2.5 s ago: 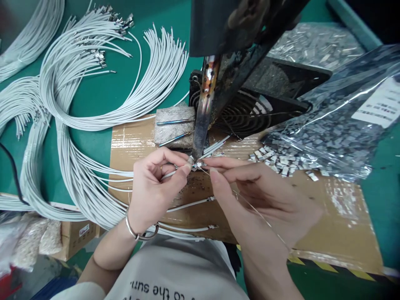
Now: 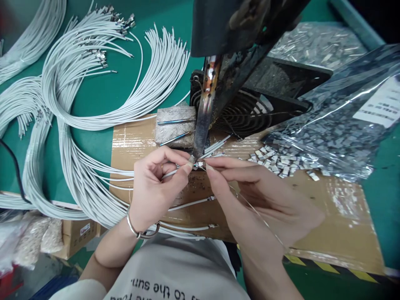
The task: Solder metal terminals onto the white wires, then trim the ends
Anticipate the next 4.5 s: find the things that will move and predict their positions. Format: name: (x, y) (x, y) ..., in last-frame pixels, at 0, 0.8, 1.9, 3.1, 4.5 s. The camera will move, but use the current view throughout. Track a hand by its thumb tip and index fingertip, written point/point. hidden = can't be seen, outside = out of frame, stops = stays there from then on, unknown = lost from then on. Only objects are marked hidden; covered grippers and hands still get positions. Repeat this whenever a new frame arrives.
thin silver solder wire: (248, 203) (250, 215) hidden hidden (251, 203)
white wire with metal terminal: (169, 173) (171, 189) hidden hidden hidden
brown rectangular block: hidden outside hidden outside (192, 171)
left hand: (194, 164)/(189, 171) (193, 180)/(191, 186) (165, 247)/(169, 248) (163, 200)/(166, 196) (179, 173)/(190, 166)

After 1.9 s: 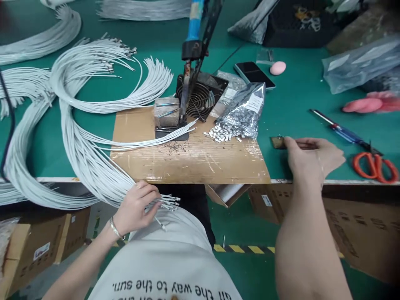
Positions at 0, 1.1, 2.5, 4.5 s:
brown rectangular block: hidden (297, 141) (179, 139) (286, 137)
left hand: (159, 200)/(162, 201) (158, 161)/(160, 161) (173, 133)/(180, 127) (167, 162)/(173, 157)

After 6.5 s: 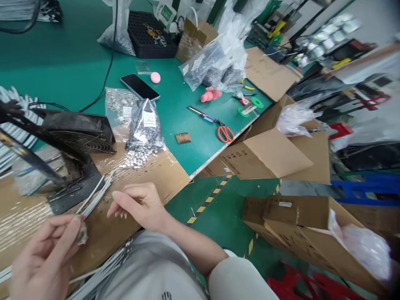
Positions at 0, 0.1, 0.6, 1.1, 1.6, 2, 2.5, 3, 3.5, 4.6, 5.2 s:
thin silver solder wire: hidden hidden (118, 215) (119, 213) (120, 225) (135, 218) (121, 211) (148, 179) (135, 196) (124, 203) (135, 204)
white wire: hidden hidden (60, 256) (68, 251) (65, 260) (69, 253) (75, 245) (62, 244) (68, 237) (70, 233) (65, 223)
small metal terminal: hidden hidden hidden hidden hidden hidden hidden hidden (107, 198) (95, 209) (92, 200)
left hand: (85, 211)/(81, 217) (89, 218)/(83, 222) (85, 225)/(83, 238) (93, 226)/(87, 235) (88, 226)/(91, 234) (96, 227)/(91, 233) (98, 222)/(94, 229) (87, 218)/(84, 224) (91, 214)/(87, 221) (95, 213)/(89, 221) (91, 205)/(83, 213)
right hand: (113, 193)/(111, 220) (106, 203)/(103, 217) (93, 221)/(78, 229) (97, 221)/(84, 230) (101, 225)/(86, 234) (106, 207)/(101, 227) (108, 206)/(109, 217) (127, 167)/(130, 169) (108, 193)/(106, 194) (100, 204)/(87, 209) (116, 194)/(117, 202)

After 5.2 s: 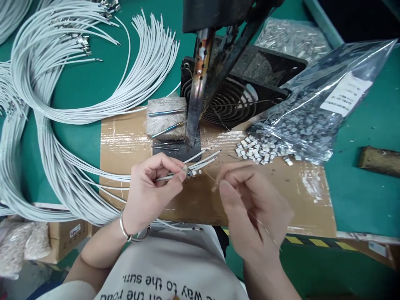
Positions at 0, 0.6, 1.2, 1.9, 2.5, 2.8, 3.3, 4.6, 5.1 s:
thin silver solder wire: (258, 222) (240, 201) (240, 198) (240, 191) (243, 185) (243, 186) (242, 186) stops
white wire: (164, 178) (164, 169) (163, 168) (163, 163) stops
small metal terminal: (193, 172) (192, 164) (193, 161) (192, 156) stops
left hand: (189, 176)/(182, 180) (185, 167)/(181, 171) (185, 164)/(180, 168) (184, 158)/(180, 162) (185, 153)/(180, 156) (185, 156)/(181, 157) (185, 154)/(180, 156) (183, 153)/(180, 160) (182, 154)/(180, 160)
right hand: (221, 183)/(224, 196) (202, 177)/(209, 182) (201, 177)/(209, 178) (204, 166)/(210, 173) (203, 160)/(210, 168) (203, 161)/(210, 167) (203, 161)/(211, 167) (201, 161)/(206, 166) (201, 161)/(205, 166)

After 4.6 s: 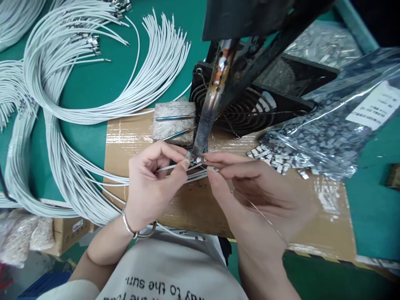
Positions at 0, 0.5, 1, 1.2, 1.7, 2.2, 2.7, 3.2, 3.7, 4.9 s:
thin silver solder wire: (251, 203) (250, 202) (249, 202) (249, 203) (247, 203) (244, 202) (242, 202) (241, 202) (377, 199) (306, 236)
white wire: (167, 167) (166, 168) (166, 169) (166, 169) (167, 169) (166, 170) (165, 170) (168, 172) (184, 222) (184, 222)
small metal terminal: (198, 159) (198, 160) (198, 161) (198, 162) (198, 163) (197, 163) (195, 163) (195, 161) (206, 228) (206, 228)
left hand: (190, 161)/(186, 168) (188, 162)/(186, 168) (190, 164)/(187, 170) (189, 164)/(186, 170) (191, 165)/(187, 170) (187, 164)/(187, 170) (186, 165)/(184, 172) (185, 169)/(189, 173) (189, 209)/(197, 214) (205, 197)/(195, 202)
right hand: (209, 171)/(214, 178) (209, 171)/(213, 177) (206, 173)/(212, 178) (207, 173)/(212, 177) (206, 172)/(208, 176) (207, 172)/(209, 174) (204, 173)/(205, 177) (206, 172)/(209, 176) outside/(327, 169) (253, 181)/(252, 178)

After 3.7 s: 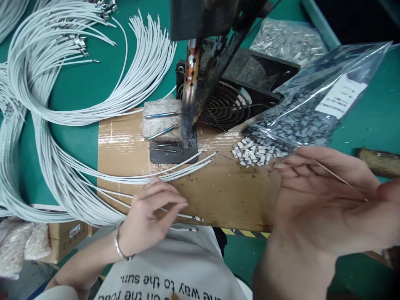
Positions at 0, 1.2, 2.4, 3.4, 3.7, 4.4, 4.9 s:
thin silver solder wire: (339, 178) (285, 217) (251, 216) (269, 226) (233, 228) (255, 215) (247, 212)
white wire: hidden (181, 190) (181, 198) (182, 199) (175, 200) (174, 192) (173, 193)
small metal terminal: hidden hidden (199, 196) (205, 198) (198, 189) (205, 186) (200, 187)
left hand: (182, 203)/(189, 206) (194, 189)/(186, 195) (192, 195)/(189, 209) (191, 199)/(195, 206) (192, 189)/(191, 203) (188, 179)/(185, 188) (195, 184)/(185, 188)
right hand: outside/(299, 156) (239, 172)/(238, 169) (200, 196)/(197, 194) (203, 201)/(206, 204) (199, 192)/(196, 196) (206, 184)/(203, 183) (203, 187)/(198, 188)

